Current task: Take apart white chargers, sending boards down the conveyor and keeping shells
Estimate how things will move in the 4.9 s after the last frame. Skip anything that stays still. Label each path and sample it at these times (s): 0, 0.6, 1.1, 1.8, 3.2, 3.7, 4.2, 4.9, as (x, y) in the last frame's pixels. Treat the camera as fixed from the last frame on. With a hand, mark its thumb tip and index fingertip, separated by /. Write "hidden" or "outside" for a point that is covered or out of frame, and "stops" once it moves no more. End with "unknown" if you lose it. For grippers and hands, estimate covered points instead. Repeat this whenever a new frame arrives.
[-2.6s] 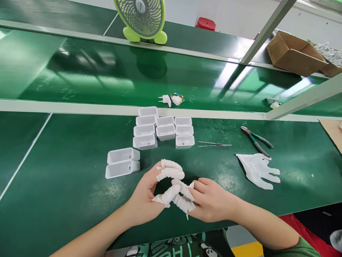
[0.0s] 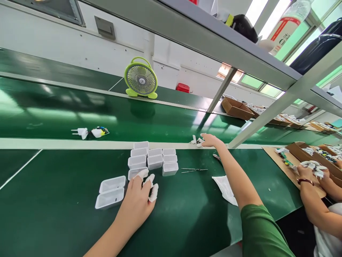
white charger shell: (136, 174) (163, 194) (169, 206) (166, 204) (157, 206) (153, 207) (165, 209) (162, 208)
circuit board with white plug cap: (198, 141) (196, 138) (182, 194) (177, 191) hidden (170, 197) (174, 196) (169, 194)
left hand: (152, 184)/(154, 179) (166, 203)/(165, 184) (170, 216)/(174, 188) (171, 216)/(174, 186) (171, 226)/(167, 191) (172, 224)/(164, 194) (174, 222)/(171, 197) (172, 216)/(172, 191)
right hand: (200, 142)/(200, 138) (195, 138)/(195, 137) (191, 228)/(181, 186) (187, 219)/(182, 192) unknown

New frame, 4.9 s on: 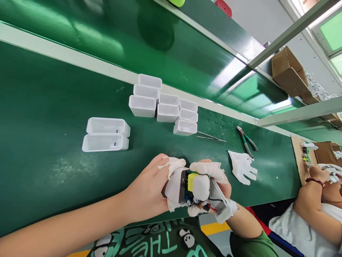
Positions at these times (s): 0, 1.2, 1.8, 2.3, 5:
white charger shell: (177, 188) (175, 188) (176, 188) (179, 188) (185, 169)
circuit board with white plug cap: (203, 191) (199, 192) (199, 191) (194, 194) (175, 164)
left hand: (184, 186)/(192, 163) (178, 182)/(180, 180) (181, 183)/(184, 171) (178, 182)/(180, 181) (164, 183)/(177, 171)
right hand: (198, 200)/(195, 169) (190, 200)/(185, 175) (192, 208)/(194, 167) (189, 210)/(196, 165) (185, 177)/(182, 164)

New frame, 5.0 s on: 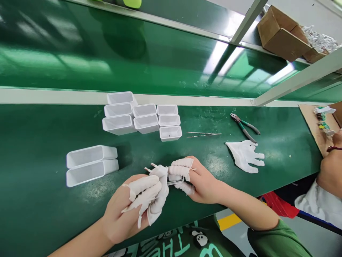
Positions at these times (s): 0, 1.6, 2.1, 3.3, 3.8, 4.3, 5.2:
white charger shell: (175, 176) (157, 169) (148, 197) hidden hidden hidden (201, 75)
circuit board with white plug cap: (162, 174) (139, 172) hidden hidden hidden hidden (198, 61)
left hand: (156, 197)/(164, 182) (120, 178)/(135, 168) (137, 176)/(147, 171) (148, 182)/(155, 170) (166, 196)/(158, 177) (167, 194)/(155, 163) (161, 182)/(160, 158)
right hand: (178, 184)/(168, 174) (191, 168)/(187, 161) (198, 171)/(202, 152) (191, 172)/(190, 159) (173, 175)/(167, 166) (175, 174)/(165, 176) (203, 91)/(208, 76)

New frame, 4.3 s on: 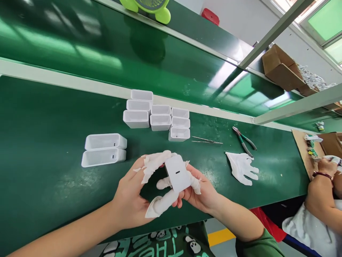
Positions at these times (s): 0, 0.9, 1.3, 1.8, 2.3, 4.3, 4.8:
white charger shell: hidden (219, 91) (230, 73) stops
circuit board with white plug cap: (209, 93) (219, 80) (232, 51) stops
white charger shell: (180, 133) (180, 133) (180, 133) (181, 140) (182, 155) (174, 167) (173, 167)
left hand: (174, 187)/(174, 156) (167, 177)/(171, 154) (169, 163)/(165, 140) (174, 165)/(170, 144) (173, 175)/(178, 149) unknown
right hand: (185, 171)/(172, 172) (213, 103)/(219, 91) (193, 155)/(189, 141) (191, 158)/(184, 153) (195, 164)/(185, 157) (182, 183)/(187, 182) (183, 185)/(188, 181)

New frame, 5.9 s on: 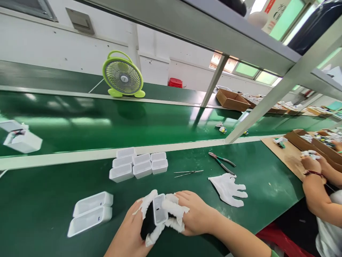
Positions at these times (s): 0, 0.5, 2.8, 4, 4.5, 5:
white charger shell: (160, 209) (161, 212) (168, 213) (163, 218) (157, 225) (158, 229)
circuit board with white plug cap: (245, 133) hidden (214, 131) (193, 187) (180, 218) (177, 221)
left hand: (154, 220)/(156, 197) (157, 223)/(157, 195) (161, 220)/(164, 201) (161, 231)/(161, 201) (157, 233)/(158, 200) (154, 237)/(161, 205)
right hand: (169, 223)/(169, 212) (173, 225)/(165, 193) (214, 134)/(217, 130) (199, 192)/(188, 171) (183, 253)/(176, 200) (177, 247)/(170, 203)

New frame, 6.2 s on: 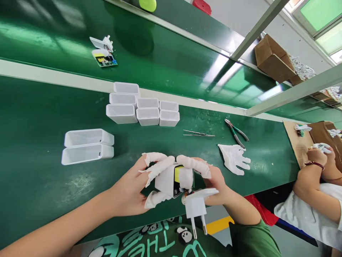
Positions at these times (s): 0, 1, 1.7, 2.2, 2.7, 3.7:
white charger shell: (167, 181) (173, 171) (172, 171) (170, 171) (167, 172) (164, 170)
circuit board with white plug cap: (187, 184) (169, 168) (164, 167) (162, 166) (158, 164) (160, 164)
left hand: (163, 182)/(174, 159) (161, 172)/(166, 162) (158, 168)/(164, 159) (155, 169)/(164, 169) (150, 164)/(156, 165) (156, 161)/(164, 163)
right hand: (185, 203)/(184, 162) (174, 181)/(173, 172) (173, 181)/(169, 165) (170, 181)/(166, 165) (175, 179)/(170, 183) (169, 180)/(168, 162)

